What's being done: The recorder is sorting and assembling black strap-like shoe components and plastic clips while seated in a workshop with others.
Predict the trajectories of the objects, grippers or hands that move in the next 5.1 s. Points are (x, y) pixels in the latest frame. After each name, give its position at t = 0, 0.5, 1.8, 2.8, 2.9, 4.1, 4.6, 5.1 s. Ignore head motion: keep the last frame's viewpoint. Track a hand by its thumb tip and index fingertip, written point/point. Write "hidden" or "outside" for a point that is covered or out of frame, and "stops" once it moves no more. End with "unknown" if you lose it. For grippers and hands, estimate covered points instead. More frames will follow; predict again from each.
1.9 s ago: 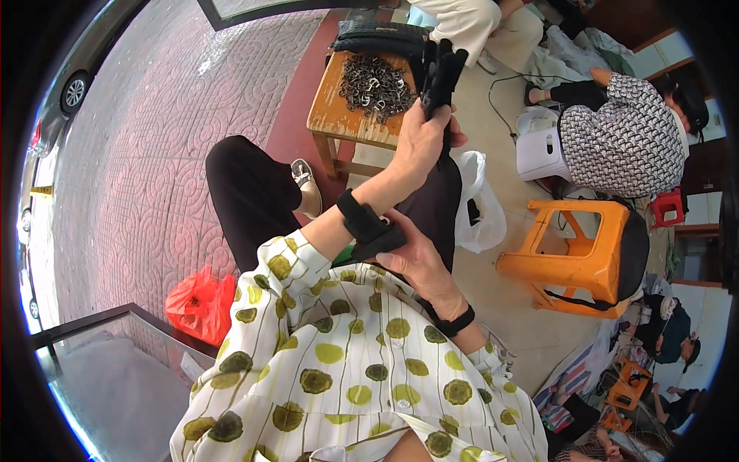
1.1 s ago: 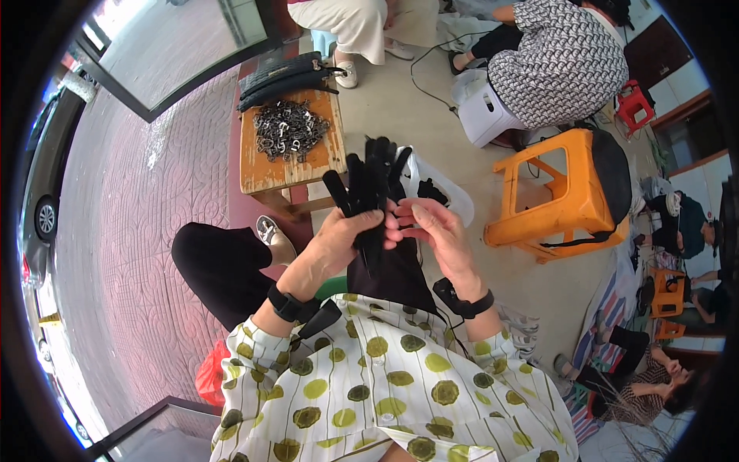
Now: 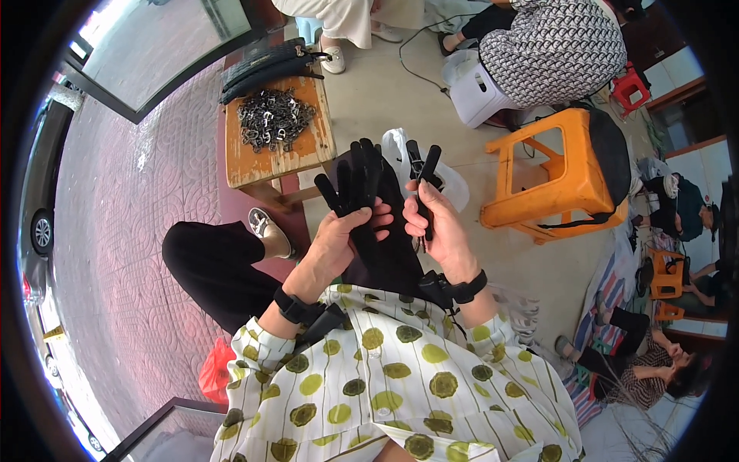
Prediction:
bundle of black straps with buckles: (359, 187) (356, 190) (357, 161) (423, 173) (424, 173) (419, 175) (402, 191) (378, 195)
left hand: (368, 208)/(378, 200) (367, 210)/(377, 203) (368, 177)/(372, 170) (374, 204)/(380, 196) (371, 202)/(380, 194) (367, 197)/(376, 199) (362, 193)/(375, 193) (356, 198)/(365, 187)
right hand: (430, 183)/(412, 190) (407, 191)/(394, 192) (385, 163)/(374, 163) (410, 187)/(407, 188) (412, 186)/(410, 188) (407, 186)/(406, 198) (377, 219)/(384, 228) (366, 232)/(377, 222)

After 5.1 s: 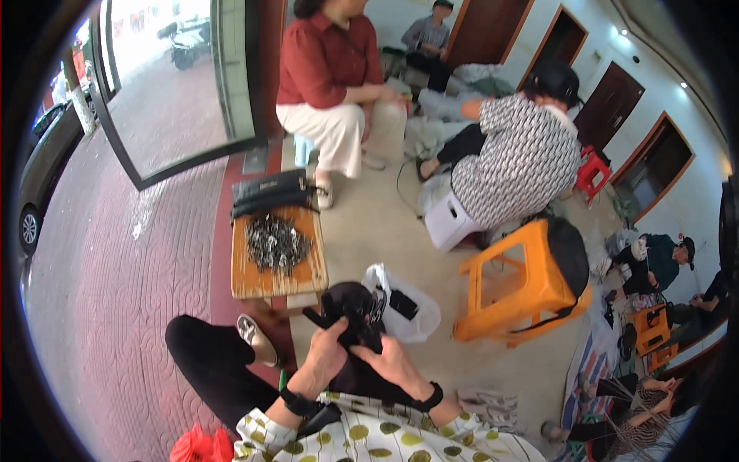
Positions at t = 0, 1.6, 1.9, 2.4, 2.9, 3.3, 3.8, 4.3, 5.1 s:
bundle of black straps with buckles: (364, 319) (371, 311) (368, 312) (448, 293) (457, 318) (425, 320) (399, 305) (418, 326) (423, 327)
white plastic bag: (404, 306) (404, 306) (404, 306) (404, 306) (404, 306) (404, 306) (399, 282) (391, 281) (378, 291)
a few black straps: hidden hidden hidden (296, 284) (358, 299) (357, 300) (363, 313) (365, 306) (369, 292)
left hand: (345, 320)/(353, 311) (346, 318)/(362, 314) (346, 322)/(357, 319) (306, 301)/(317, 295) (361, 302)/(365, 298) (366, 301)/(367, 297) (366, 313)/(368, 311) (376, 316)/(378, 312) (376, 299)/(378, 302)
right hand: (354, 349)/(362, 341) (362, 338)/(359, 333) (354, 339)/(355, 326) (430, 308)/(418, 314) (442, 325)/(445, 329) (409, 329)/(411, 331) (387, 315)/(390, 317) (406, 339)/(414, 341) (374, 315)/(371, 317)

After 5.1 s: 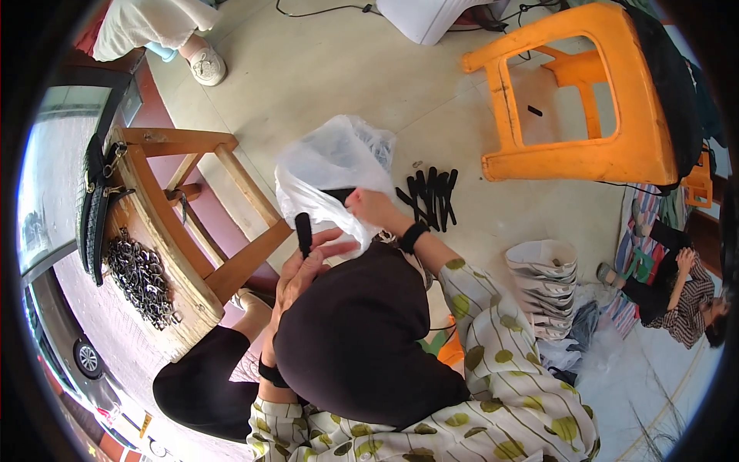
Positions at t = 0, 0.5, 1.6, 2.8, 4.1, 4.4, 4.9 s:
white plastic bag: (333, 181) (331, 186) (322, 195) (324, 209) (325, 201) (325, 203) (320, 201)
a few black straps: (304, 234) (237, 264) (202, 319) (344, 255) (309, 247) (325, 238) (340, 237)
left hand: (317, 250)/(330, 233) (256, 269)/(282, 254) (212, 319)/(243, 306) (335, 244)/(351, 239) (310, 254)/(324, 255) (321, 251)/(336, 253) (337, 249)/(351, 249)
right hand: (350, 200)/(349, 202) (352, 155)/(349, 150) (336, 175)/(340, 185) (336, 213)/(334, 221) (436, 256)/(433, 268) (434, 217)/(430, 223) (358, 229)/(360, 237)

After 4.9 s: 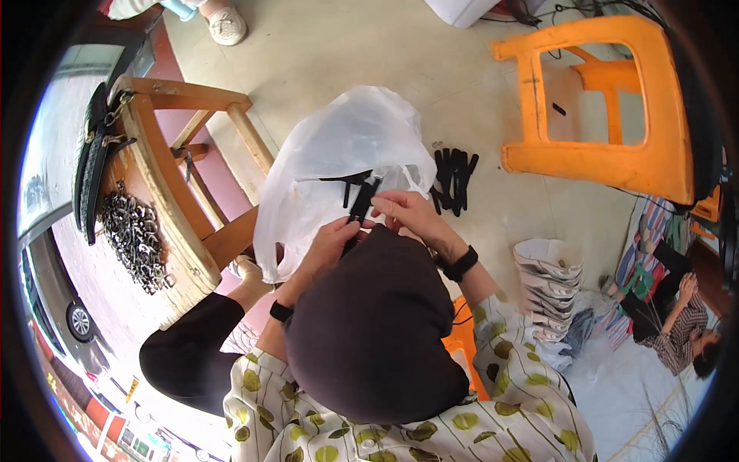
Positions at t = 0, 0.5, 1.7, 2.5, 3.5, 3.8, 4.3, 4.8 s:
white plastic bag: (344, 167) (350, 169) (331, 165) (331, 166) (335, 159) (324, 161) (335, 161) (343, 161)
a few black straps: (360, 208) (331, 233) (310, 191) (346, 211) (292, 195) (292, 195) (306, 193) (329, 197)
left hand: (356, 220)/(370, 222) (331, 212)/(349, 208) (318, 186)/(329, 184) (349, 209)/(364, 211) (285, 172)/(301, 160) (282, 170)/(299, 158) (299, 176)/(315, 165) (335, 196)/(345, 194)
right hand: (381, 202)/(381, 210) (403, 163)/(397, 165) (356, 177)/(371, 178) (349, 191)/(352, 192) (368, 119)/(363, 105) (362, 136)/(359, 117) (353, 137)/(353, 120) (374, 153)/(368, 161)

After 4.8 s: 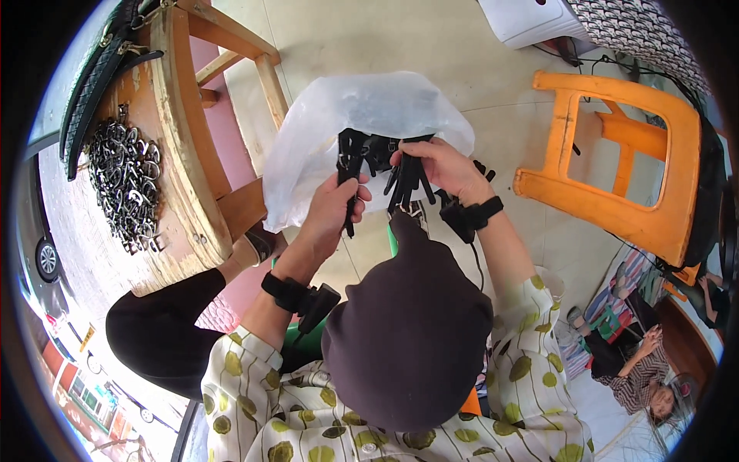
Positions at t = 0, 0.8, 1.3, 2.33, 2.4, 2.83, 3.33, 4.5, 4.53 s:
bundle of black straps with buckles: (480, 176) (480, 176) (480, 176) (480, 176) (480, 176) (468, 186) (472, 181) (421, 176) (415, 171)
a few black straps: (348, 179) (343, 185) (357, 188) (330, 180) (335, 177) (332, 179) (339, 180) (374, 180) (369, 179)
left hand: (355, 179)/(365, 179) (353, 187)/(360, 186) (362, 189)/(369, 189) (334, 191)/(341, 192) (335, 192)/(341, 193) (332, 201)/(338, 200) (339, 203)/(345, 204) (377, 198)/(381, 191) (374, 194)/(377, 187)
right hand: (407, 145)/(396, 151) (407, 154)/(405, 158) (398, 189)/(395, 184) (457, 209)/(456, 200) (468, 213)/(468, 207) (443, 198)/(475, 197) (449, 196)/(468, 198) (402, 196)/(399, 191) (396, 193)/(395, 189)

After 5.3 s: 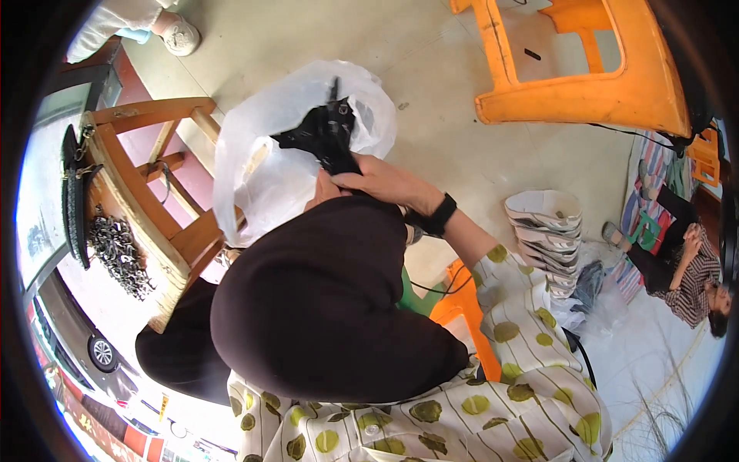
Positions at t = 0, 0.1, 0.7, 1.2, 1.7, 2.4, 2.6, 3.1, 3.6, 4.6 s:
bundle of black straps with buckles: (335, 141) (357, 140) (439, 144) (428, 144) (428, 144) (428, 144) (428, 144) (428, 144) (428, 144) hidden
white plastic bag: (298, 144) (298, 144) (298, 144) (298, 144) (305, 124) (315, 138) (307, 135) (260, 144) (246, 147) (293, 154)
large bunch of black straps: (300, 134) (300, 134) (300, 134) (300, 134) (295, 102) (314, 155) (315, 145) (308, 152) (309, 154) (362, 198)
left hand: (351, 187)/(347, 167) (358, 189)/(354, 167) (260, 225)/(240, 208) (275, 216)/(248, 204) (298, 212)/(279, 202) (312, 222)/(304, 203) (269, 207)/(270, 188) (200, 238)/(225, 191) (207, 240)/(227, 191) (229, 215)/(228, 171)
right hand: (337, 184)/(334, 178) (353, 184)/(347, 173) (429, 166)/(439, 162) (358, 144)/(354, 138) (301, 137)/(303, 115) (350, 165)/(357, 168) (339, 130)/(346, 131) (320, 153)/(321, 123) (326, 129)/(319, 110) (406, 208)/(380, 180)

